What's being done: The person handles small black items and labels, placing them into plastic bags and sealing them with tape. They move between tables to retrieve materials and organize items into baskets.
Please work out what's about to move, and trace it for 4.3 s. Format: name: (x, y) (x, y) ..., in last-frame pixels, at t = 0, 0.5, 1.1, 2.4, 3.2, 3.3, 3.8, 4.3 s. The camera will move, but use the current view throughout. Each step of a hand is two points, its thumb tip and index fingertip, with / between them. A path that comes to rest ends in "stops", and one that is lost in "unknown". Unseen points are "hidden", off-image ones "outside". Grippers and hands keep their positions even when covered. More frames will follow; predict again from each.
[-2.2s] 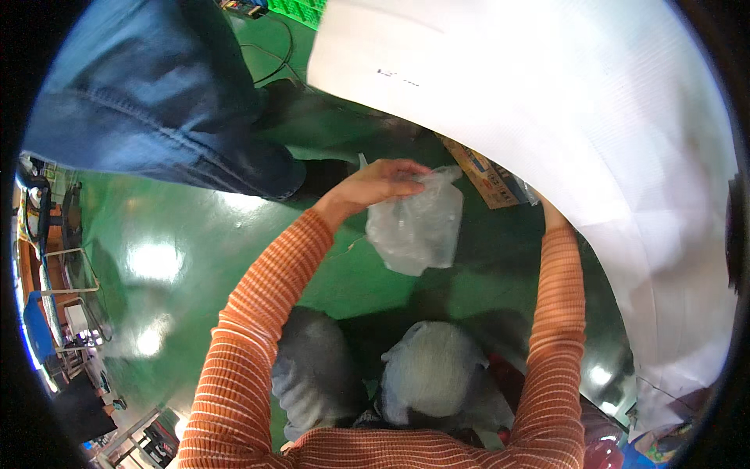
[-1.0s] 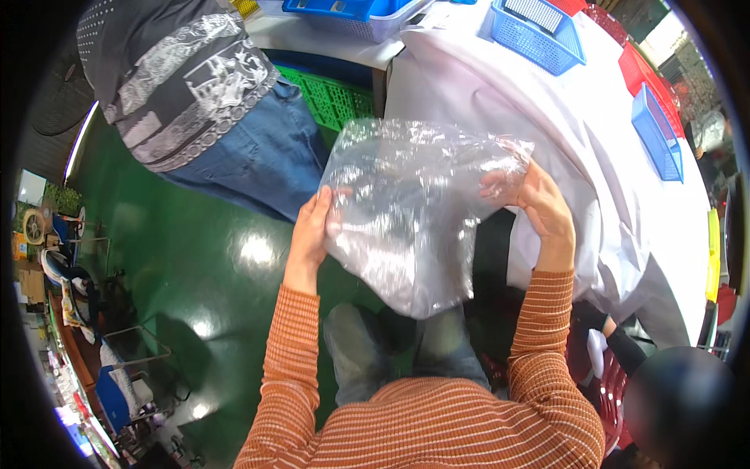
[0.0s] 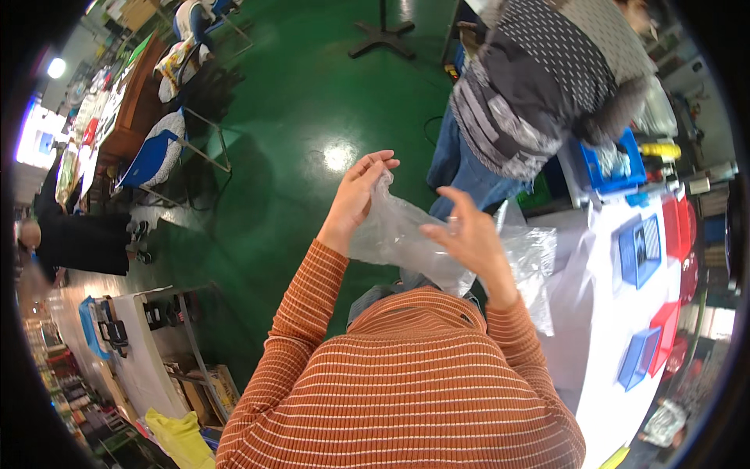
frosted plastic bag: (401, 237) (370, 71) outside (554, 12) (573, 39) (572, 39) stops
clear glossy plastic bag: (524, 267) (442, 95) (489, 33) (575, 40) (577, 62) (574, 63) stops
left hand: (381, 162)/(390, 153) (352, 56)/(354, 56) outside outside/(568, 3) (567, 50)/(568, 54) (566, 51)/(568, 54) (559, 50)/(562, 50) (557, 48)/(560, 48)
right hand: (426, 223)/(444, 194) (389, 57)/(399, 65) (468, 9)/(474, 8) (565, 12)/(574, 15) (565, 38)/(569, 38) (566, 49)/(571, 50) (558, 72)/(561, 74) (565, 74)/(570, 75)

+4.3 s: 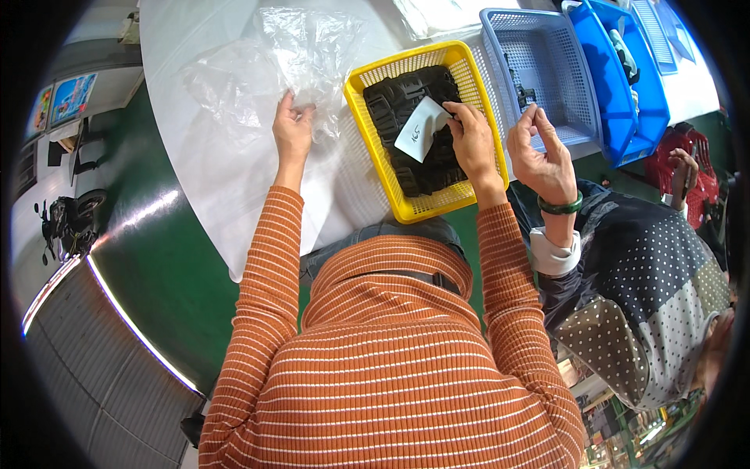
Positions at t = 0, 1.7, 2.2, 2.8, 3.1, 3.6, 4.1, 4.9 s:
frosted plastic bag: (232, 88) (239, 105) (222, 110) (274, 153) (277, 162) (274, 118) (264, 102) (278, 120)
clear glossy plastic bag: (309, 61) (279, 86) (234, 89) (277, 141) (288, 149) (285, 94) (272, 90) (290, 103)
paper label with handwritten number: (421, 129) (409, 134) (377, 164) stops
left hand: (310, 107)/(291, 92) (303, 153)/(310, 136) (218, 173)/(217, 153) (222, 176)/(225, 168) (223, 180)/(228, 178) (199, 158)/(201, 148) (231, 152)/(240, 144) (319, 163)/(316, 151)
right hand: (451, 120)/(449, 104) (429, 119)/(428, 95) (286, 80)/(256, 68) (288, 162)/(287, 151) (264, 91)/(290, 92) (280, 27)/(289, 37) (320, 60)/(329, 60) (362, 75)/(363, 69)

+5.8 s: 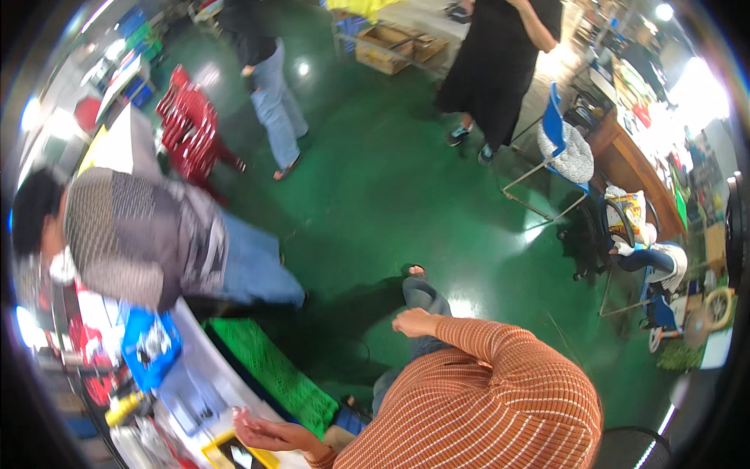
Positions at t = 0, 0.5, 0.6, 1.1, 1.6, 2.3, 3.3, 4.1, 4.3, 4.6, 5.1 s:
stack of blue paper slips with metal clip: hidden hidden hidden hidden hidden hidden (653, 122) (630, 88) stops
left hand: (251, 422)/(234, 416) (447, 88)/(448, 81) (449, 73)/(451, 69) (536, 74)/(544, 75) (533, 33)/(536, 33) (578, 43)/(581, 45) (620, 90)/(620, 91) (633, 86)/(633, 90) stops
right hand: (402, 331)/(397, 333) (495, 162)/(492, 161) (510, 133)/(508, 131) (546, 113)/(557, 109) (552, 114)/(554, 118) (571, 75)/(571, 78) (655, 122)/(658, 124) (633, 87)/(632, 91) stops

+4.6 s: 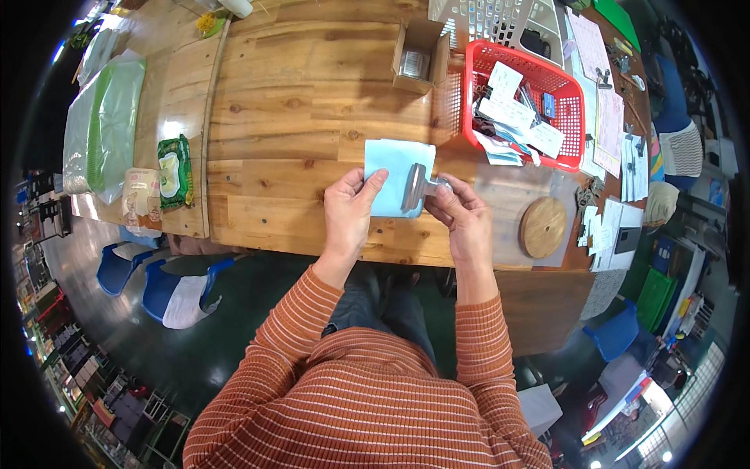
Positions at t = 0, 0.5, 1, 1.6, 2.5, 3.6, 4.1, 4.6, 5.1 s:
stack of blue paper slips with metal clip: (402, 178) (401, 179) (405, 175) (576, 49) hidden hidden hidden hidden hidden
single light blue paper slip: (387, 178) (383, 176) (376, 177) (326, 145) (502, 401) (598, 422) (636, 385) (638, 390) (647, 385)
left hand: (381, 171)/(385, 172) (378, 166)/(377, 160) (371, 168)/(377, 175) (314, 149)/(321, 137) (490, 375)/(493, 372) (598, 412)/(595, 411) (637, 378)/(636, 377) stops
right hand: (441, 186)/(438, 175) (441, 184)/(437, 177) (440, 181)/(436, 173) (601, 53)/(602, 44) (509, 400)/(524, 381) (590, 419)/(589, 418) (633, 387)/(632, 386) (631, 390)/(631, 390) (642, 385)/(641, 384)

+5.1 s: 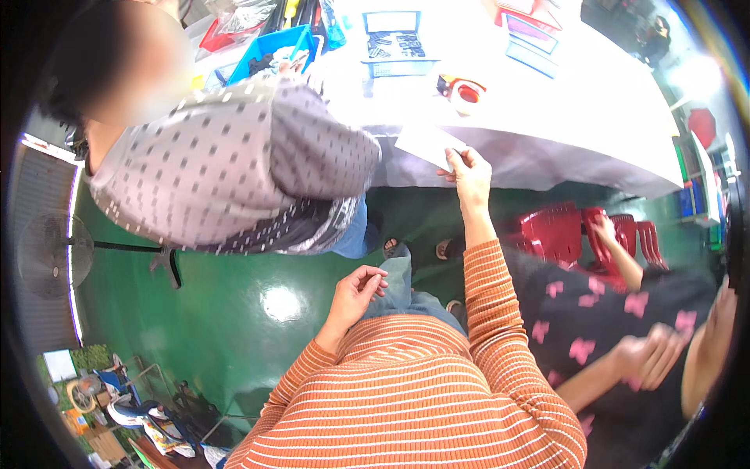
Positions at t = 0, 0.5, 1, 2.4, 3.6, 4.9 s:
single light blue paper slip: (429, 143) (385, 100) (363, 101) (342, 92) stops
left hand: (379, 278)/(385, 276) (424, 184)/(424, 180) (415, 135)/(413, 134) (428, 137)/(412, 122) (432, 138)/(410, 120) (439, 137)/(417, 124)
right hand: (449, 153)/(448, 160) (404, 101)/(408, 105) (376, 104)/(383, 107) (425, 118)/(415, 112) (426, 119)/(414, 112) (452, 44)/(450, 50)

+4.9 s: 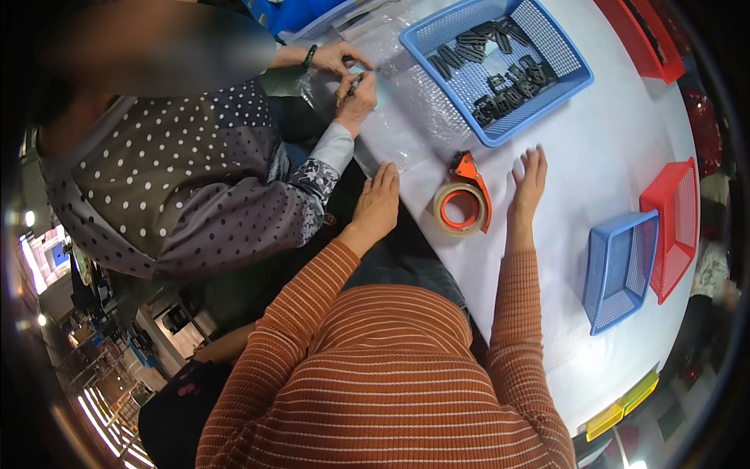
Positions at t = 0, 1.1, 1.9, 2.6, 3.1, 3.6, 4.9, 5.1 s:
orange tape dispenser with tape roll: (463, 202) (472, 216) (479, 236) (476, 243) (474, 239) (472, 243) (491, 232) (503, 249)
left hand: (395, 201)/(394, 172) (449, 218)/(456, 190) (444, 223)/(456, 181) (421, 196)/(432, 170) (415, 193)/(417, 163) (413, 195)/(417, 164) (472, 185)/(476, 170) (480, 227)/(490, 208)
right hand: (534, 154)/(537, 147) (475, 225)/(497, 192) (477, 275)/(476, 234) (463, 284)/(469, 248) (492, 259)/(476, 235) (490, 262)/(476, 238) (492, 262)/(497, 226) (488, 290)/(506, 248)

